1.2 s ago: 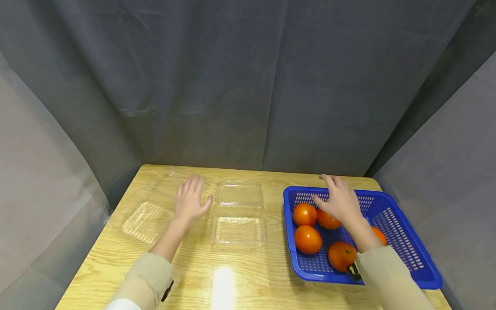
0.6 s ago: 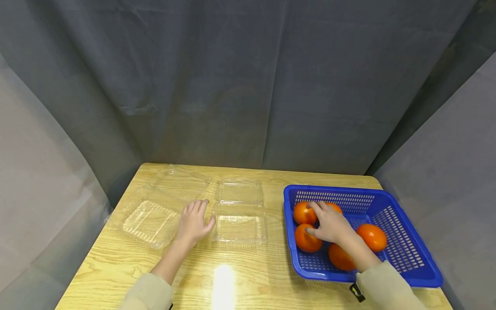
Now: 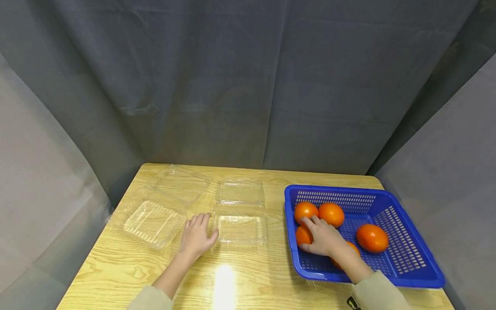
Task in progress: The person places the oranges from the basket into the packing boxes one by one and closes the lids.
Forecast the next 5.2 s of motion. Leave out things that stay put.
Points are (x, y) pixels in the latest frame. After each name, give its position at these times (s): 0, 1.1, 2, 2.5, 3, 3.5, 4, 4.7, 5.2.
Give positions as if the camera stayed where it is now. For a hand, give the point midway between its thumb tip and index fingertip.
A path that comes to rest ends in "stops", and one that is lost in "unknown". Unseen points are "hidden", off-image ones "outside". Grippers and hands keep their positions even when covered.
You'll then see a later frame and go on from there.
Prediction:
orange: (307, 237) (307, 237) (311, 225) (305, 209) (282, 202) (258, 200) (240, 205) (230, 213) (227, 217)
right hand: (307, 229) (306, 234) (312, 222) (306, 207) (284, 201) (260, 200) (243, 204) (234, 212) (231, 216)

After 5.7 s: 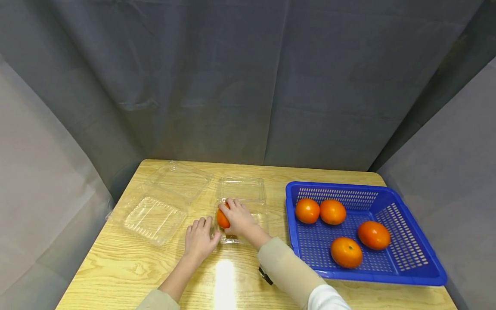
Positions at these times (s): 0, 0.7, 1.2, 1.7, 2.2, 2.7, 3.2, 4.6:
right hand: (230, 216) (229, 217) (228, 216) (229, 215) (240, 206) (261, 202) (287, 201) (338, 239)

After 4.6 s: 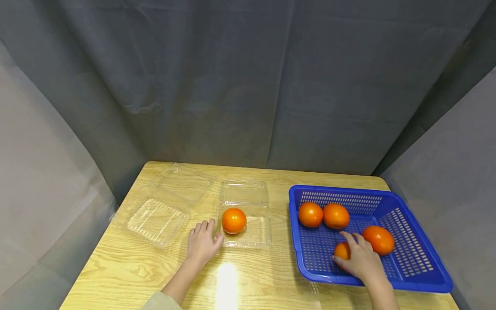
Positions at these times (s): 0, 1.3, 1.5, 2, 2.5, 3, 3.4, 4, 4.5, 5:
orange: (346, 254) (344, 253) (344, 253) (344, 250) (342, 238) (333, 224) (320, 214) (294, 207) (269, 210) (258, 218)
right hand: (342, 243) (346, 249) (345, 249) (345, 246) (343, 235) (335, 222) (322, 211) (296, 205) (272, 208) (260, 217)

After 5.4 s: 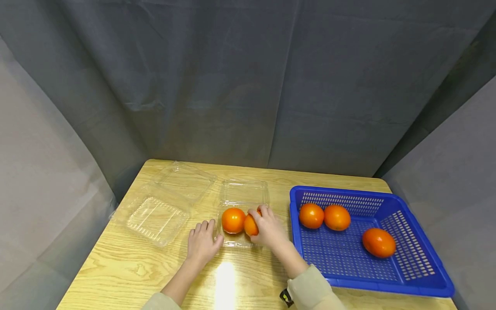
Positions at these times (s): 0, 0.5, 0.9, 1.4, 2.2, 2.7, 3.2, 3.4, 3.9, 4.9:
right hand: (256, 222) (255, 225) (255, 225) (255, 226) (255, 224) (262, 194) (265, 175) (266, 175) (273, 185) (273, 191)

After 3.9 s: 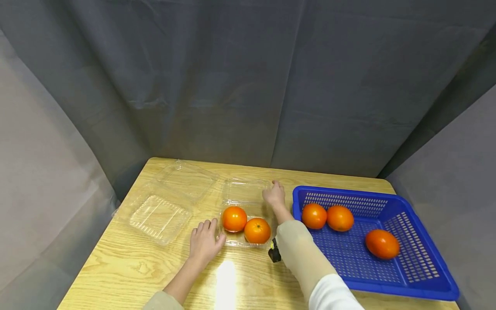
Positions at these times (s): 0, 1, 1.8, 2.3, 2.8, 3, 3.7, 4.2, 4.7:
left hand: (228, 225) (228, 224) (228, 224) (228, 224) (228, 224) (228, 224) (228, 224) (228, 224) (224, 214)
right hand: (276, 185) (276, 190) (277, 180) (280, 171) (280, 170) (280, 174) (281, 186) (282, 196) (281, 202)

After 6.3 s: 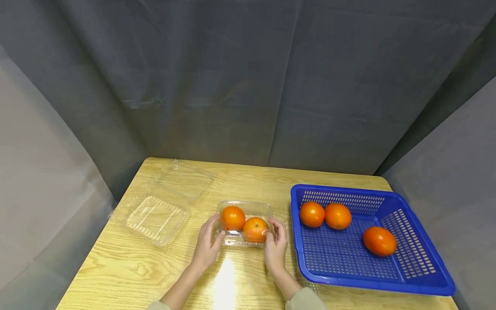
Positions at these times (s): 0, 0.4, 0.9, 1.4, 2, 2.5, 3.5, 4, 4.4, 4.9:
orange: (233, 219) (233, 219) (233, 219) (233, 219) (233, 219) (233, 219) (233, 219) (232, 217) (233, 211) (234, 201)
orange: (256, 230) (256, 230) (256, 230) (256, 230) (256, 230) (256, 230) (256, 230) (256, 228) (255, 222) (254, 211)
clear plastic clamshell box: (244, 223) (244, 223) (244, 223) (244, 223) (244, 223) (244, 223) (244, 223) (244, 223) (244, 216) (244, 205)
left hand: (229, 221) (224, 224) (224, 226) (225, 236) (226, 238) (226, 237) (226, 227) (233, 228) (233, 221) (234, 209)
right hand: (276, 225) (279, 226) (280, 231) (277, 238) (276, 241) (276, 241) (277, 233) (268, 233) (267, 226) (266, 215)

